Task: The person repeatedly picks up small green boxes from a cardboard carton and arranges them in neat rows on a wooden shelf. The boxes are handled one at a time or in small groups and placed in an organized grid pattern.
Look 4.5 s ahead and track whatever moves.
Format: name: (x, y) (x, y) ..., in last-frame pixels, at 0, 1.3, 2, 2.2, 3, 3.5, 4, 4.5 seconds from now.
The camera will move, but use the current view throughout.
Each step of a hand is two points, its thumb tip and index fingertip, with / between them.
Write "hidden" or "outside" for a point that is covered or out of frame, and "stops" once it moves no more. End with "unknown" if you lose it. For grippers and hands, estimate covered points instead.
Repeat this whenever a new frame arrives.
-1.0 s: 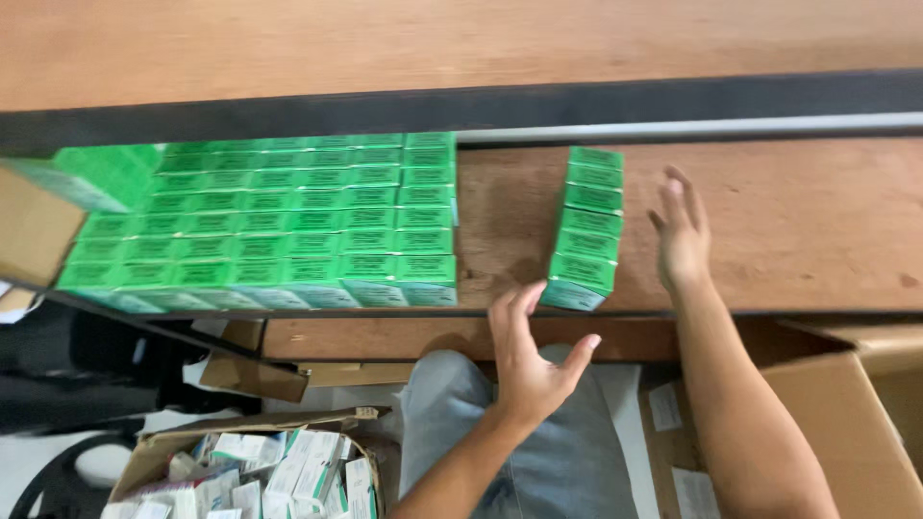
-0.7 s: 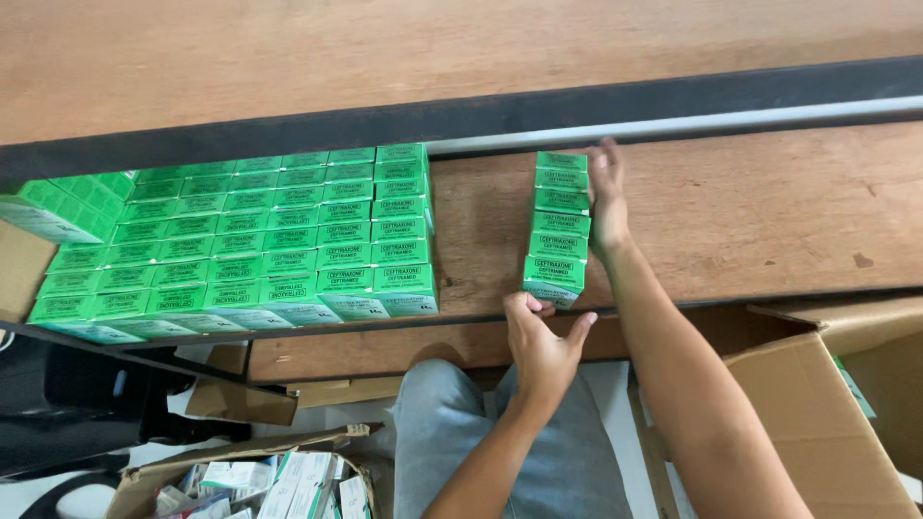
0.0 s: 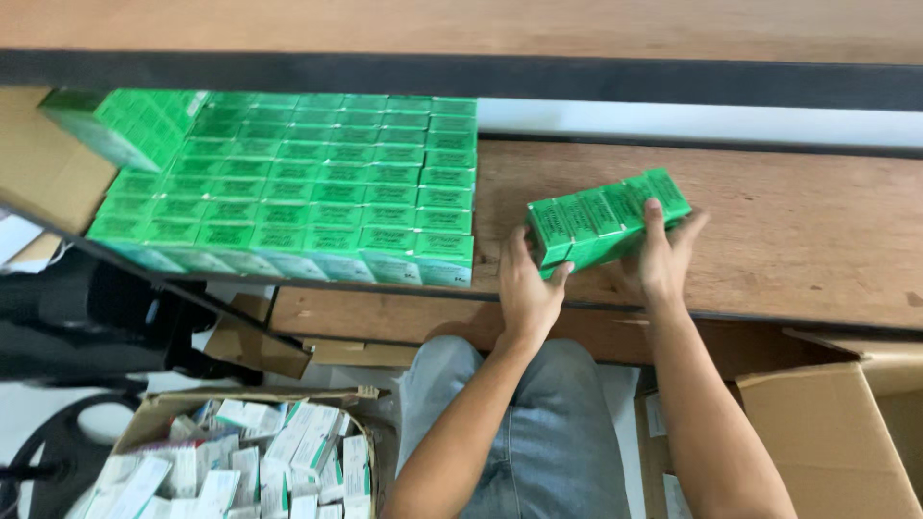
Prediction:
bunch of small green boxes: (574, 231) (570, 230) (461, 233) (298, 224) (58, 183) (81, 178) (82, 174) (86, 167)
bunch of small green boxes: (648, 205) (656, 226) (656, 226) (656, 226) hidden hidden hidden hidden
left hand: (570, 264)/(528, 225) (538, 259)/(527, 204) (454, 277)/(397, 224) (325, 267)/(240, 229) (137, 242)/(41, 221) (151, 235)/(63, 217) (154, 227)/(74, 209) (154, 224)/(117, 211)
right hand: (654, 203)/(679, 205) (539, 261)/(613, 210) (460, 264)/(528, 186) (335, 261)/(353, 165) (116, 224)/(81, 119) (129, 216)/(94, 121) (123, 210)/(97, 126) (134, 224)/(128, 106)

